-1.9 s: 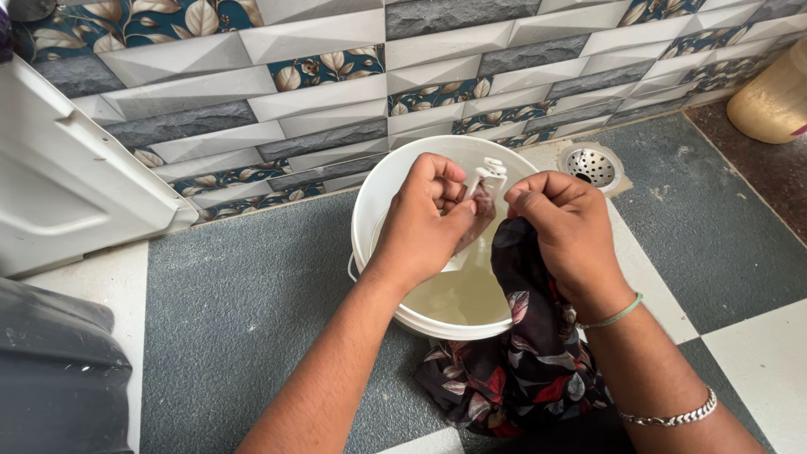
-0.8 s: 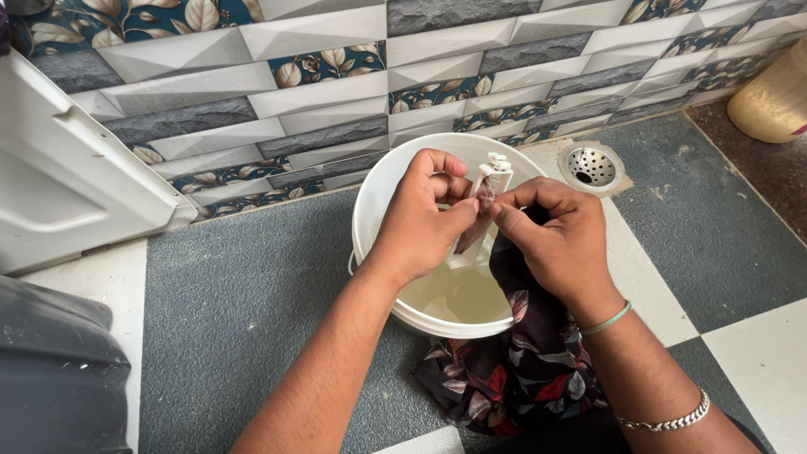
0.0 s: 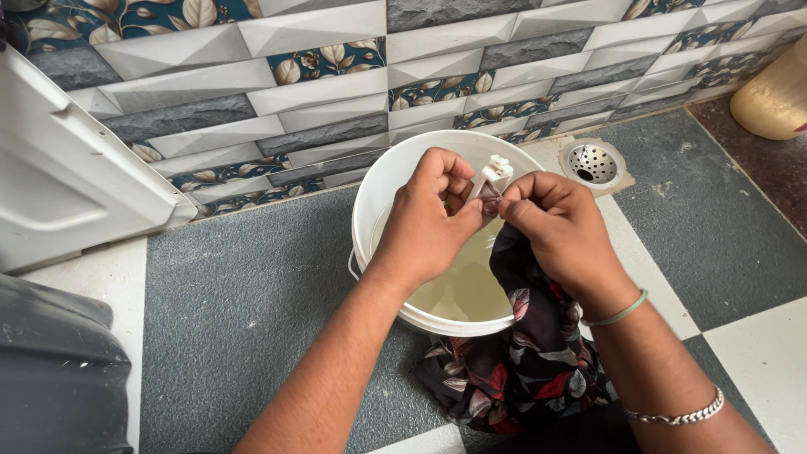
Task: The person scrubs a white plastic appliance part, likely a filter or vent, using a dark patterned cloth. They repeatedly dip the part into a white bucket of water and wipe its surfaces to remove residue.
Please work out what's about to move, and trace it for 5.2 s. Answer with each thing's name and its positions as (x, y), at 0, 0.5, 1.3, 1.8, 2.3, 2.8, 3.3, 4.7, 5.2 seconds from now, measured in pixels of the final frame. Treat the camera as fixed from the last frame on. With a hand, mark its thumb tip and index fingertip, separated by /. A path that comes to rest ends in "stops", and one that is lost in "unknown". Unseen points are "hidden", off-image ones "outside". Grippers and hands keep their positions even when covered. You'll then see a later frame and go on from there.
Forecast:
left hand: (481, 203)/(463, 176) (478, 199)/(460, 171) (473, 206)/(459, 172) (483, 205)/(467, 173) (476, 198)/(466, 174) (478, 191)/(468, 185) (483, 200)/(479, 192) (449, 194)/(445, 195) (436, 193)/(435, 194)
right hand: (505, 204)/(503, 207) (495, 211)/(497, 207) (498, 207)/(500, 206) (513, 199)/(504, 206) (495, 220)/(497, 215) (513, 201)/(496, 198) (496, 208)/(491, 200) (493, 211)/(502, 188) (491, 216)/(499, 192)

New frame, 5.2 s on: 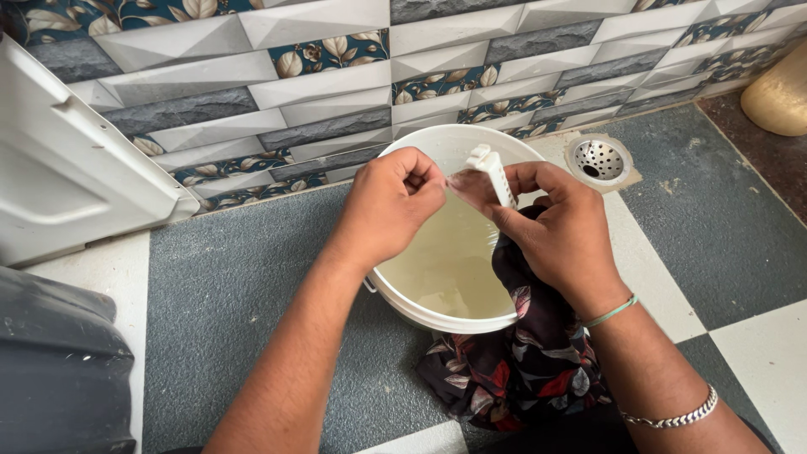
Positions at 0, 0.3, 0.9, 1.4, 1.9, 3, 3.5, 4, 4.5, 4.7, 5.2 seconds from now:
white plastic lint filter with pink mesh bag: (484, 188) (487, 187) (486, 188) (493, 192) (487, 200) (493, 197) (492, 191) (491, 184) (497, 177) (498, 172) (491, 184)
left hand: (437, 185)/(436, 187) (406, 156)/(405, 159) (424, 162)/(426, 164) (473, 188)/(470, 189) (485, 192)/(478, 187) (472, 193)/(480, 194) (499, 216)/(474, 210) (469, 195)/(479, 194) (480, 201)/(482, 203) (474, 198)/(484, 202) (479, 192)/(479, 194)
right hand: (493, 209)/(502, 184) (496, 203)/(502, 181) (493, 208)/(497, 187) (511, 193)/(521, 183) (499, 200)/(516, 191) (515, 182)/(498, 193) (503, 201)/(490, 199) (492, 214)/(501, 207) (509, 193)/(502, 182) (495, 204)/(512, 198) (505, 204)/(499, 197)

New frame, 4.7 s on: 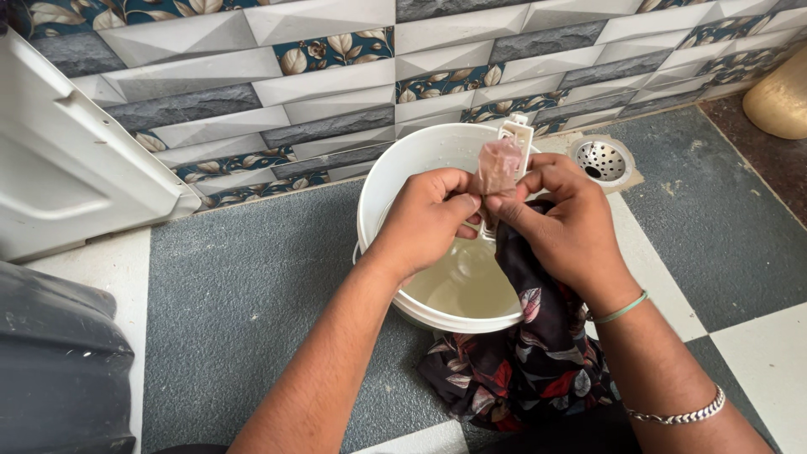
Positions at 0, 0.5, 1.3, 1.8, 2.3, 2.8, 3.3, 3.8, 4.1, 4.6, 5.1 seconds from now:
white plastic lint filter with pink mesh bag: (503, 173) (496, 185) (491, 186) (495, 190) (505, 195) (547, 159) (552, 165) (545, 171) (545, 171) (543, 173) (521, 189)
left hand: (479, 198)/(489, 202) (484, 192)/(484, 194) (495, 199)/(488, 190) (484, 199)/(481, 195) (470, 214)/(473, 208) (450, 165)/(453, 165) (478, 186)/(475, 183) (473, 188)/(476, 187) (472, 167)/(468, 165) (485, 163)/(480, 163) (451, 158)/(436, 132)
right hand: (500, 204)/(516, 199) (510, 205)/(503, 198) (512, 194)/(498, 202) (524, 186)/(545, 136) (515, 193)/(510, 159) (547, 173)/(536, 150) (540, 171)/(534, 159) (531, 181)/(512, 175) (549, 170)/(525, 162) (539, 173)/(518, 168) (518, 190)/(512, 166)

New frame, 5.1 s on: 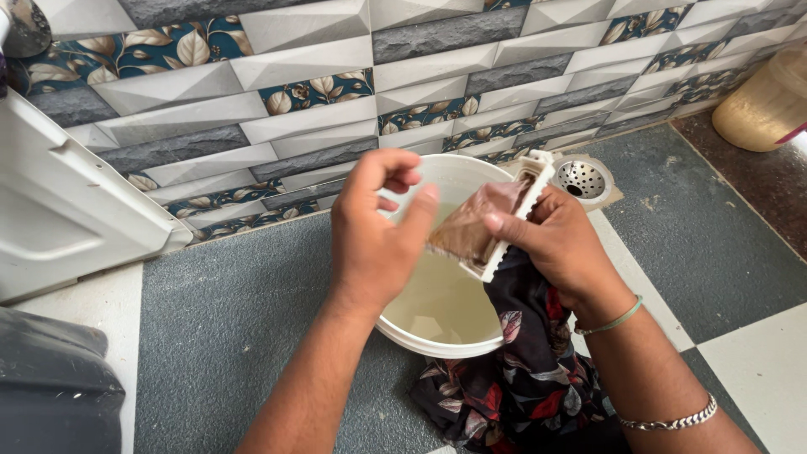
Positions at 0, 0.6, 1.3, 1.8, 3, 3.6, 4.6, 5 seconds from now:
white plastic lint filter with pink mesh bag: (497, 218) (492, 227) (468, 235) (455, 247) (464, 217) (461, 215) (469, 231) (468, 240)
dark floral patterned cloth: (523, 362) (520, 365) (506, 363) (504, 357) (516, 352) stops
left hand: (426, 194)/(412, 171) (466, 221)/(453, 207) (447, 225)/(435, 223) (453, 215)/(449, 218) (463, 223)/(460, 215) (458, 223)/(453, 219) (414, 195)/(412, 198) (434, 209)/(431, 206)
right hand: (493, 219)/(488, 197) (477, 245)/(479, 215) (475, 239)/(470, 227) (483, 227)/(491, 222) (491, 222)/(478, 223) (477, 233)/(467, 230) (479, 218)/(469, 205) (478, 223)/(471, 213)

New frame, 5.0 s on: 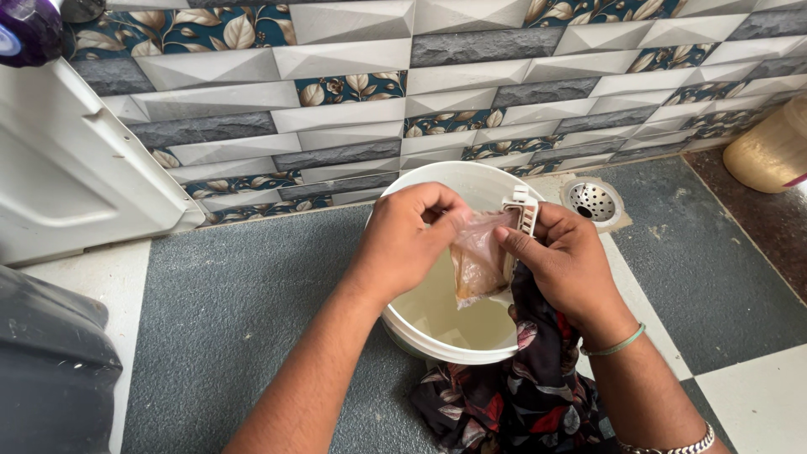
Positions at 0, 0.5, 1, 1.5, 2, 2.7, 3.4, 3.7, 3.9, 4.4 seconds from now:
white plastic lint filter with pink mesh bag: (493, 250) (489, 255) (492, 254) (456, 199) (455, 220) (432, 200) (438, 218) (447, 222) (460, 224) (458, 207)
dark floral patterned cloth: (531, 371) (530, 372) (530, 371) (533, 371) (551, 387) (504, 399) (500, 395) (493, 385) (520, 373) (509, 381)
left hand: (465, 216)/(460, 213) (470, 212)/(461, 215) (417, 164)/(420, 194) (429, 172)/(433, 186) (442, 171)/(447, 179) (414, 151)/(426, 160) (429, 172)/(441, 178) (440, 174)/(445, 186) (448, 175)/(450, 189) (432, 180)/(443, 193)
right hand: (503, 235)/(496, 224) (500, 238)/(494, 230) (507, 234)/(498, 227) (566, 310)/(566, 250) (665, 315)/(661, 306) (474, 281)/(461, 275) (454, 311)/(452, 303) (472, 269)/(469, 260) (507, 236)/(505, 219) (453, 275)/(443, 258)

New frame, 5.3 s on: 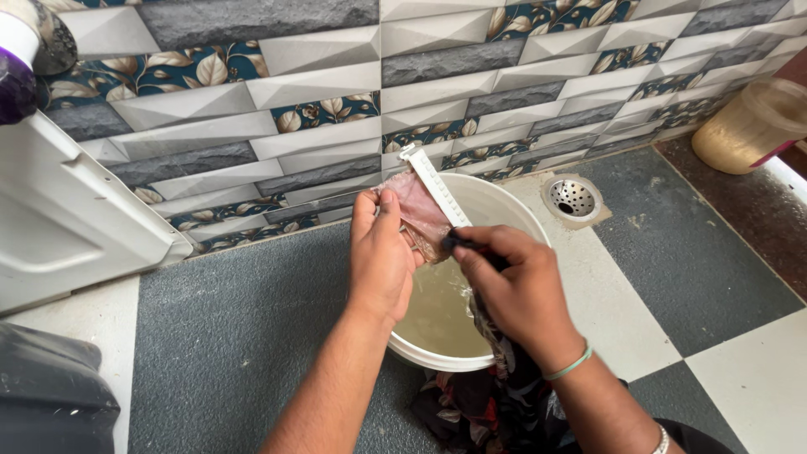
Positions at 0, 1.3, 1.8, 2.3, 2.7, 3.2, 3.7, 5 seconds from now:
white plastic lint filter with pink mesh bag: (426, 204) (447, 212) (426, 195) (429, 197) (429, 204) (430, 203) (423, 210) (453, 257)
dark floral patterned cloth: (504, 378) (514, 358) (517, 356) (517, 367) (519, 366) (517, 365) (515, 356) (515, 365)
left hand: (385, 191)/(400, 192) (429, 206)/(455, 224) (411, 194)/(426, 180) (422, 197)/(426, 178) (425, 195)/(437, 191) (422, 198)/(433, 188) (413, 206)/(425, 188) (461, 249)/(459, 245)
right hand: (460, 255)/(461, 237) (483, 231)/(471, 227) (491, 219)/(478, 221) (467, 248)/(457, 234) (460, 250)/(468, 241) (472, 247)/(483, 222) (505, 218)/(506, 215) (505, 215)/(509, 214)

